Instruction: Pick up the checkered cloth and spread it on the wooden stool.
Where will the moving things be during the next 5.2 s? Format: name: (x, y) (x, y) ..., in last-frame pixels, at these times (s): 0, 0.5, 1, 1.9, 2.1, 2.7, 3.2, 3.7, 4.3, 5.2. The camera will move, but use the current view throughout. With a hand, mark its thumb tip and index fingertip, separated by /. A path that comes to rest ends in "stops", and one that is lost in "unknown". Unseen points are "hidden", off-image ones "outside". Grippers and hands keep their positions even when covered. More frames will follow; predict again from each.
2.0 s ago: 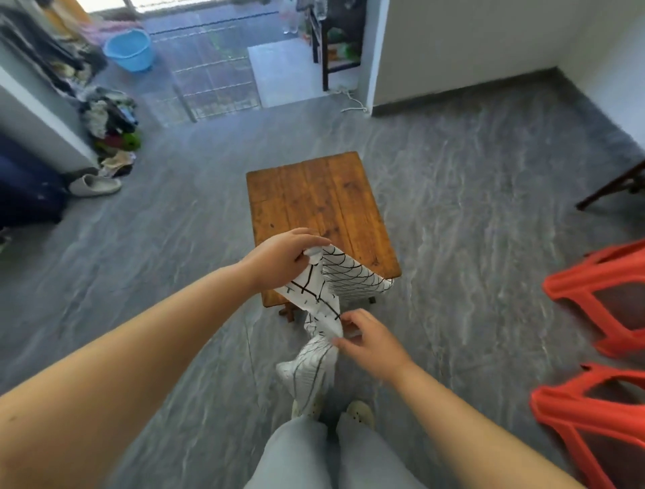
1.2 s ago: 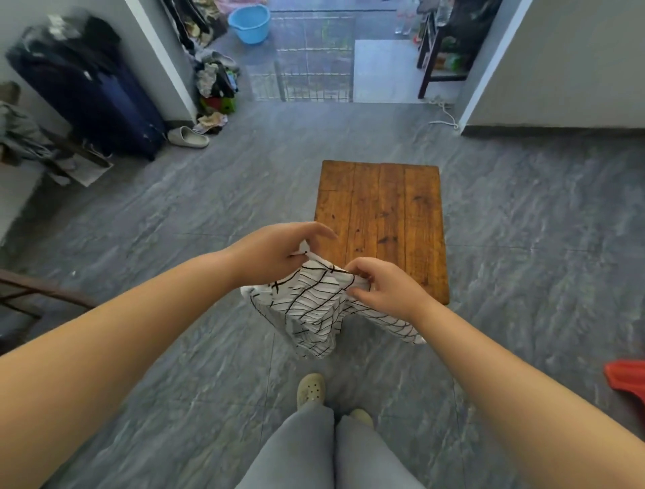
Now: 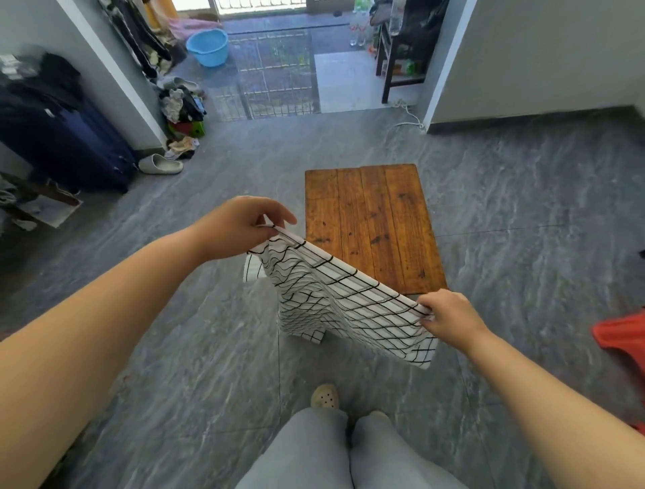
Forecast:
white checkered cloth: (331, 297) (343, 295) (361, 293) (408, 203) (403, 186) (360, 172) (355, 186) (356, 201) (355, 210) (359, 206)
left hand: (274, 228)/(297, 223) (256, 211)/(275, 202) (249, 211)/(262, 204) (298, 132)/(302, 132) (300, 119)/(305, 120) (283, 118)/(287, 119) (289, 142)/(290, 141) (310, 171)/(293, 161) (305, 179)/(289, 166) (305, 172)/(287, 158)
right hand: (424, 322)/(426, 322) (445, 316)/(443, 318) (477, 281)/(473, 280) (510, 140)/(502, 143) (501, 121)/(494, 123) (442, 123)/(443, 103) (409, 140)/(413, 120) (389, 167)/(403, 141) (379, 175)/(393, 152) (370, 171)/(382, 149)

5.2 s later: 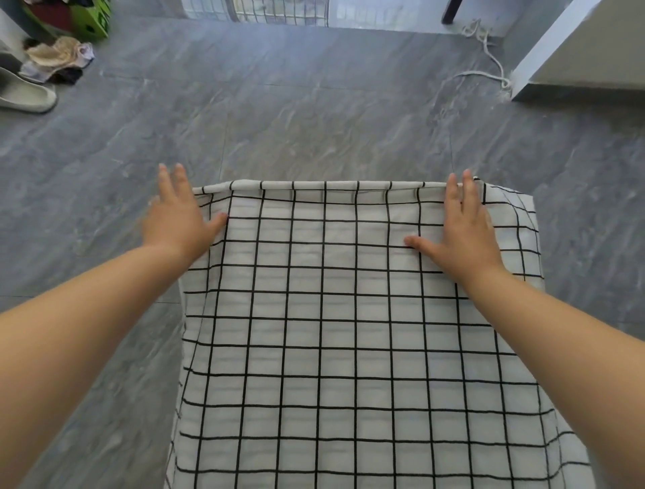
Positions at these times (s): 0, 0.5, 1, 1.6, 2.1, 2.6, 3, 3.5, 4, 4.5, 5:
white checkered cloth: (358, 348) (368, 346) (361, 347) (380, 341) (394, 343) (393, 341) (384, 341) (379, 344) (355, 350) (345, 350) (347, 363)
left hand: (227, 211)/(176, 165) (308, 230)/(292, 197) (291, 208)/(278, 191) (248, 210)/(255, 186) (231, 189)/(223, 181) (225, 169)/(228, 174) (225, 161)/(224, 152) (309, 252)/(300, 211) (385, 319)/(372, 273) (396, 321)/(383, 269) (333, 437)/(309, 378)
right hand: (405, 233)/(454, 175) (426, 236)/(448, 201) (443, 224)/(462, 203) (332, 260)/(349, 219) (334, 261)/(351, 220) (337, 259)/(350, 219) (337, 258)/(350, 219) (330, 261)/(347, 216) (460, 271)/(484, 233) (470, 269)/(490, 227) (418, 421)/(433, 366)

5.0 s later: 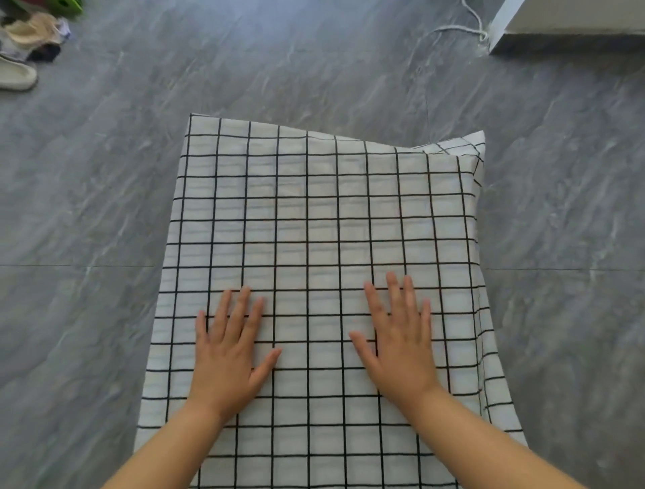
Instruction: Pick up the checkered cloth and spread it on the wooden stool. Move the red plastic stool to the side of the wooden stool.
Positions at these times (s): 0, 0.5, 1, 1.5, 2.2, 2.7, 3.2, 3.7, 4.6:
white checkered cloth: (322, 313) (293, 344) stops
left hand: (278, 345)/(260, 299) (268, 372)/(247, 301) unknown
right hand: (353, 328)/(371, 283) (353, 361)/(387, 298) unknown

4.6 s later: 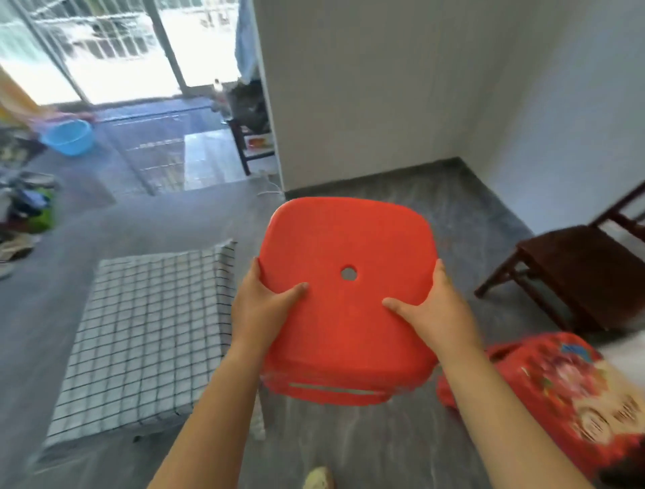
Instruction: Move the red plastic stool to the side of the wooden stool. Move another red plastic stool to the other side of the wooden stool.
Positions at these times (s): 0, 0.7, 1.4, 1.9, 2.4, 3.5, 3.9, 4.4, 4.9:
red plastic stool: (349, 287) (275, 183) (194, 167) (195, 232) (201, 250) hidden hidden hidden hidden
left hand: (311, 284)/(282, 262) (226, 123)/(199, 127) (133, 121)/(119, 131) (161, 195)/(143, 213) (173, 220)/(153, 238) (91, 61)/(15, 113) (501, 188)/(626, 304) outside outside
right hand: (382, 299)/(440, 255) (273, 117)/(293, 86) (166, 101)/(167, 82) (167, 179)/(155, 168) (178, 201)/(167, 191) (46, 79)/outside (423, 236)/(401, 282) outside unknown

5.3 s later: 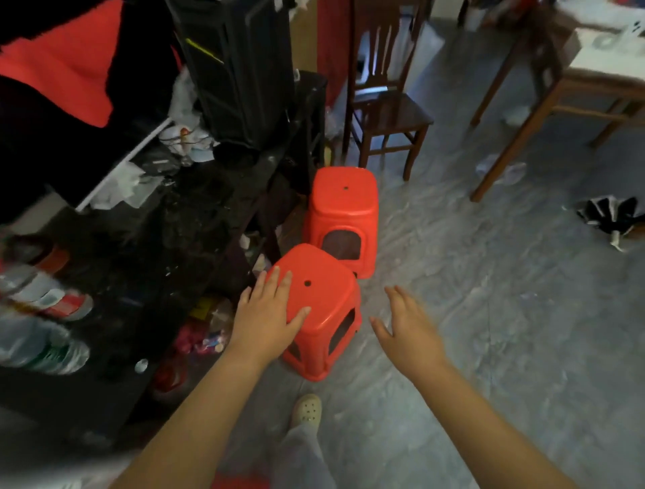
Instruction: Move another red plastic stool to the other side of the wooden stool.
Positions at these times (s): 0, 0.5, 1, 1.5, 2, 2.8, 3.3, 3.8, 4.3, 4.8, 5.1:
red plastic stool: (314, 300) (314, 300) (312, 300) (316, 304) (404, 299) outside outside hidden hidden hidden hidden
left hand: (309, 305)/(286, 269) (295, 269)/(282, 244) (299, 284)/(278, 257) (300, 285)/(278, 260) (382, 265)/(363, 224) outside unknown
right hand: (372, 312)/(390, 282) (326, 285)/(354, 274) (315, 301)/(345, 301) (324, 300)/(344, 305) (426, 290)/(455, 298) unknown

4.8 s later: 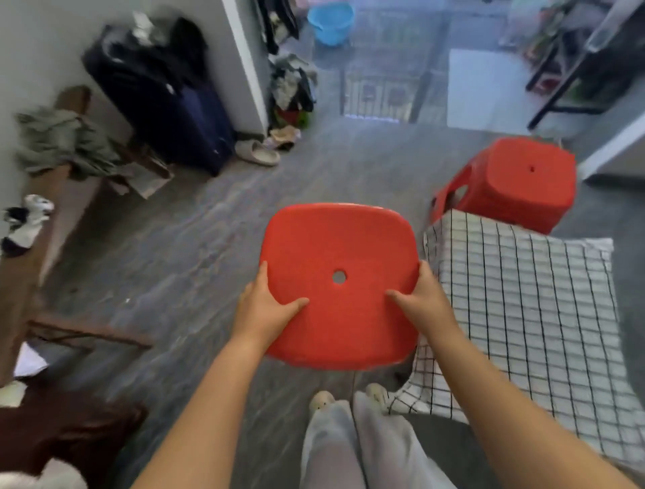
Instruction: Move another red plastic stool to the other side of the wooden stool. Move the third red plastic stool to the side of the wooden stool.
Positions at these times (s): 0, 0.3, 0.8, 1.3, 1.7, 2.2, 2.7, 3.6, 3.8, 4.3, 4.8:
left hand: (308, 298)/(262, 261) (326, 283)/(295, 255) (328, 290)/(302, 267) (357, 251)/(333, 215) outside unknown
right hand: (386, 293)/(404, 268) (388, 294)/(398, 274) (385, 302)/(390, 279) (395, 251)/(415, 233) outside unknown

